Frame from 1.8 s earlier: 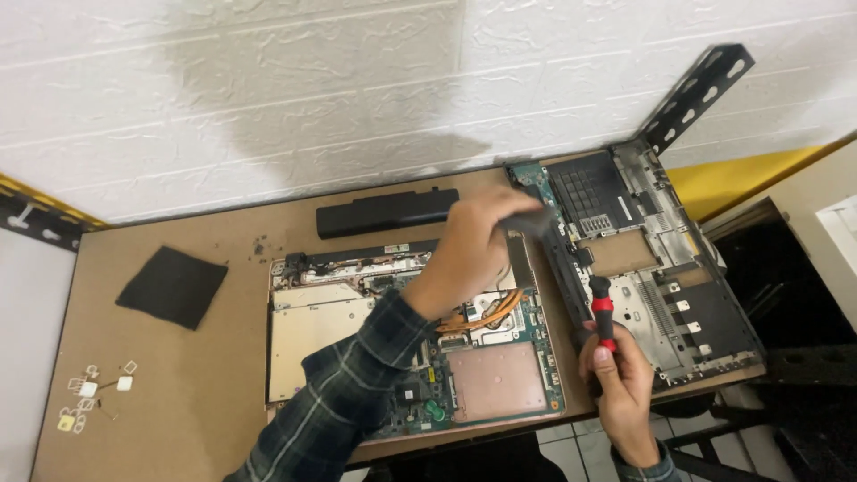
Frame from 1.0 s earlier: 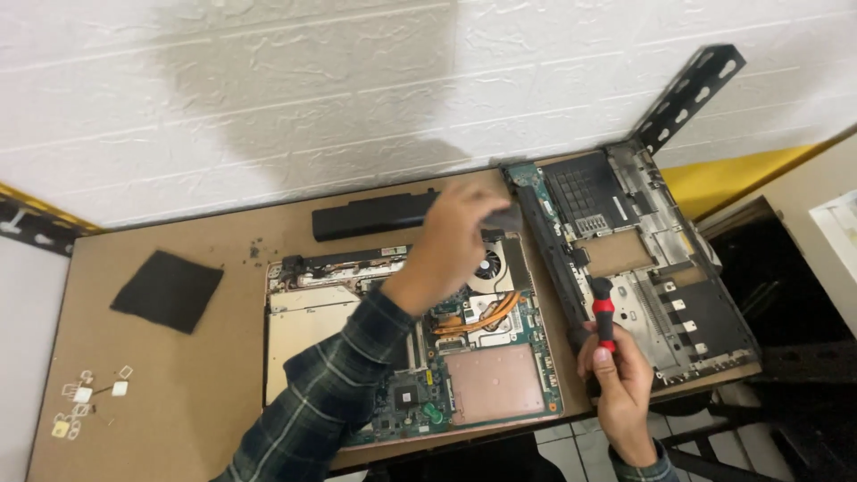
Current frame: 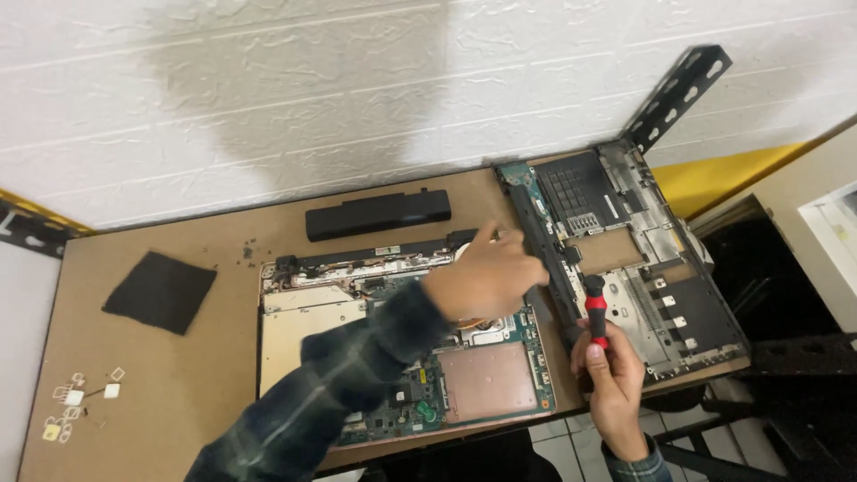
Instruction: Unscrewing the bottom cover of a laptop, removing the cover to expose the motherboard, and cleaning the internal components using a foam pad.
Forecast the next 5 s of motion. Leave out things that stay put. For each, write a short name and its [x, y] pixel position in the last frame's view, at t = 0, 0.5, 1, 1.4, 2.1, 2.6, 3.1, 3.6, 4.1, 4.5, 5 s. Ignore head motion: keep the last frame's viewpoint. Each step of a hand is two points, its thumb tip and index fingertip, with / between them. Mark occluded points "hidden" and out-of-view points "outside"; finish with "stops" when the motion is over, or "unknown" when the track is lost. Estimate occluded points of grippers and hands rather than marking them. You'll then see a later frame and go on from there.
red and black screwdriver: [596, 320] [602, 317] [576, 313] [577, 313] [573, 312] [581, 316] [635, 320] [627, 317] [627, 316] [626, 317] [503, 342]
gray foam pad: [373, 234] [203, 219] [171, 338] [248, 376] [251, 378] [141, 384] [45, 402] [67, 381] [87, 370] [101, 366] [96, 368]
left hand: [513, 274]/[520, 293] [196, 218]/[175, 188] [231, 380]/[191, 352] [303, 465]/[257, 416] [306, 464]/[259, 407] [231, 457]/[166, 390] [129, 395]/[69, 395] [129, 394]/[93, 372] [145, 389]/[113, 365] [147, 386]/[123, 362] [147, 390]/[121, 365]
right hand: [593, 344]/[579, 327] [593, 344]/[580, 326] [545, 358]/[558, 320] [548, 352]/[559, 317] [548, 349]/[559, 315] [553, 342]/[564, 322] [590, 335]/[596, 326] [586, 335]/[592, 325] [585, 335]/[591, 325] [591, 338]/[591, 324] [525, 363]/[520, 335]

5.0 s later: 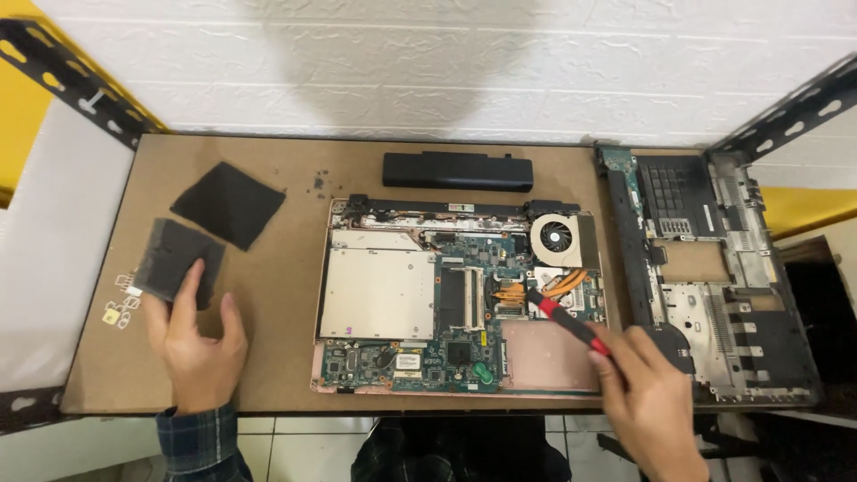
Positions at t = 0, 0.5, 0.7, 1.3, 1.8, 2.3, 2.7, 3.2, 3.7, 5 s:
red and black screwdriver: [576, 328] [767, 323] [723, 317] [676, 315] [686, 317] [663, 317] [669, 331] [670, 329] [699, 360] [653, 185]
left hand: [220, 295]/[201, 265] [220, 295]/[200, 264] [218, 294]/[201, 264] [223, 293]/[208, 266] [220, 294]/[203, 262] [193, 296]/[193, 278] [199, 295]/[203, 279] stops
right hand: [598, 354]/[596, 325] [718, 345]/[707, 333] [660, 327]/[677, 312] [615, 312]/[631, 300] [625, 314]/[638, 299] [612, 315]/[622, 303] [609, 320]/[621, 308] [615, 318]/[626, 307] [638, 325]/[651, 320] [610, 216]/[606, 203]

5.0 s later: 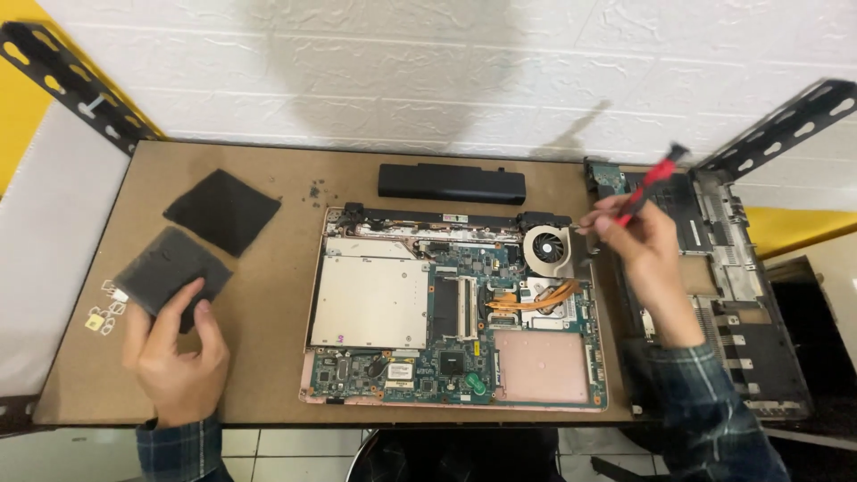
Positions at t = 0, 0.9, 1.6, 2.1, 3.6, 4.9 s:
red and black screwdriver: [640, 195] [601, 230] [595, 231] [589, 239] [606, 230] [588, 240]
gray foam pad: [171, 274] [187, 272] [189, 272] [195, 276] [314, 309] [310, 234]
left hand: [192, 302]/[199, 284] [204, 294]/[211, 281] [205, 296]/[211, 282] [219, 308]/[223, 291] [367, 411]/[310, 324] [316, 266]/[313, 264]
right hand: [599, 225]/[595, 214] [567, 249]/[593, 263] [565, 243]/[581, 247] [569, 240]/[580, 231] [589, 229]/[588, 244] [568, 246]/[578, 234]

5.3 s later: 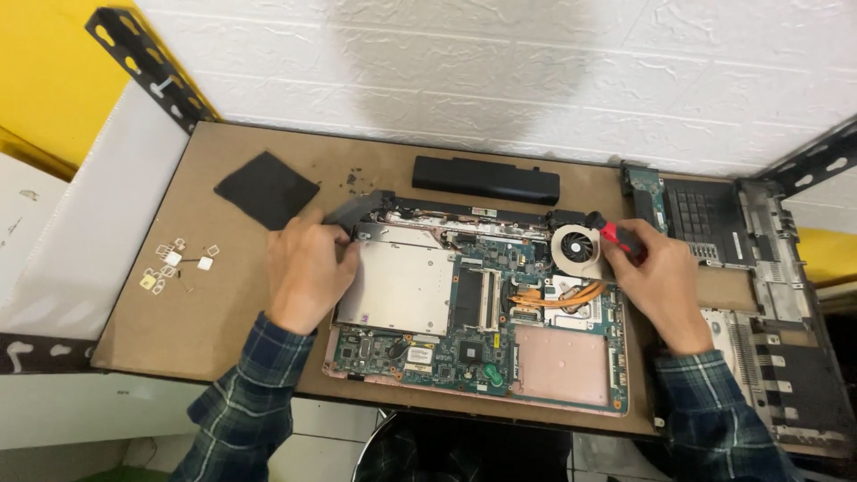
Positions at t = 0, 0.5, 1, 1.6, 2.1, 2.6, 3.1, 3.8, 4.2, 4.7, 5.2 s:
red and black screwdriver: [623, 240] [625, 239] [623, 239] [623, 239] [630, 228] [631, 229] [643, 219] [485, 207] [360, 142] [287, 129] [289, 212]
gray foam pad: [351, 214] [352, 209] [351, 209] [334, 201] [309, 203] [289, 210] [324, 253] [310, 247] stops
left hand: [350, 252]/[345, 250] [353, 246]/[350, 246] [354, 245]/[353, 244] [360, 253]/[347, 238] [312, 230]/[287, 170] [281, 228]/[279, 213] [327, 283]/[317, 241] [483, 195]/[477, 170] [331, 110]/[356, 107] [290, 113]/[318, 106] [322, 240]/[280, 219]
right hand: [603, 248]/[611, 234] [610, 247]/[614, 230] [612, 248]/[614, 231] [612, 246]/[614, 230] [614, 235]/[619, 224] [616, 232]/[616, 223] [632, 234]/[632, 227] [525, 248]/[525, 198] [525, 222]/[520, 197] [535, 223]/[527, 213] [493, 319]/[492, 270]

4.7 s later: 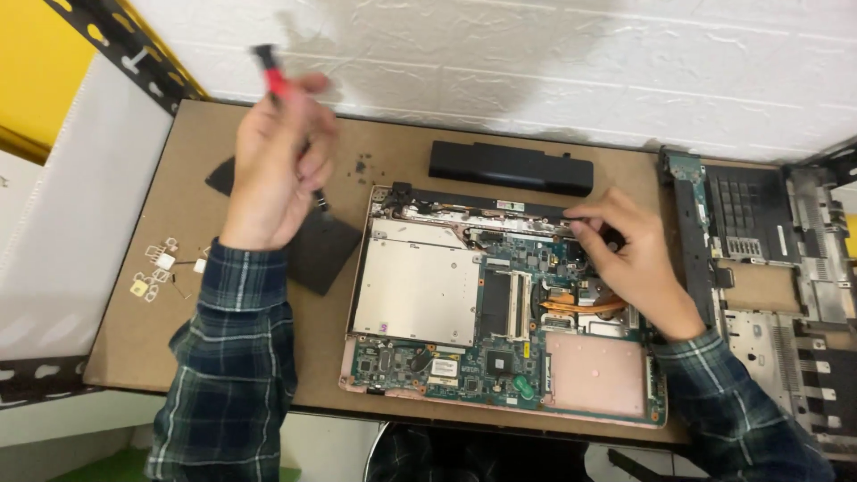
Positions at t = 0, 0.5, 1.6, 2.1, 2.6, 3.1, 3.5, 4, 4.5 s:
red and black screwdriver: [295, 127] [294, 213] stops
left hand: [298, 108]/[331, 97] [333, 244]/[284, 220] stops
right hand: [575, 226]/[566, 215] [530, 338]/[530, 283] [450, 394]/[450, 367] [434, 388]/[430, 356] [435, 385]/[431, 363] [438, 388]/[420, 368] [384, 400]/[380, 366] [385, 399]/[381, 367] [446, 410]/[433, 381]

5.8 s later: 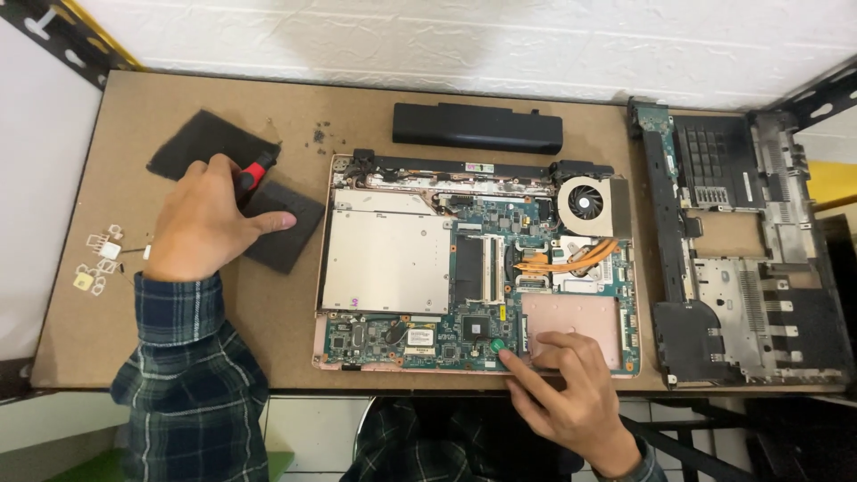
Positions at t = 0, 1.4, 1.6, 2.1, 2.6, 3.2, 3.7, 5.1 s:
red and black screwdriver: [245, 183] [246, 184] [242, 186] [242, 185] [241, 185] [227, 170] [223, 177] [528, 349]
gray foam pad: [283, 228] [283, 228] [283, 228] [283, 228] [283, 228] [283, 228] [283, 228] [672, 362]
black foam pad: [210, 146] [210, 146] [210, 146] [210, 146] [210, 146] [210, 146] [210, 146] [575, 286]
left hand: [292, 221]/[234, 190] [290, 219]/[236, 190] [289, 218]/[231, 187] [291, 216]/[228, 182] [289, 216]/[225, 185] [278, 199]/[228, 186] [255, 195]/[221, 199] [572, 375]/[549, 281]
right hand: [508, 377]/[506, 349] [513, 379]/[512, 350] [519, 378]/[519, 351] [521, 377]/[520, 352] [516, 378]/[519, 350] [520, 376]/[522, 349] [520, 376]/[522, 350] [688, 371]/[676, 343]

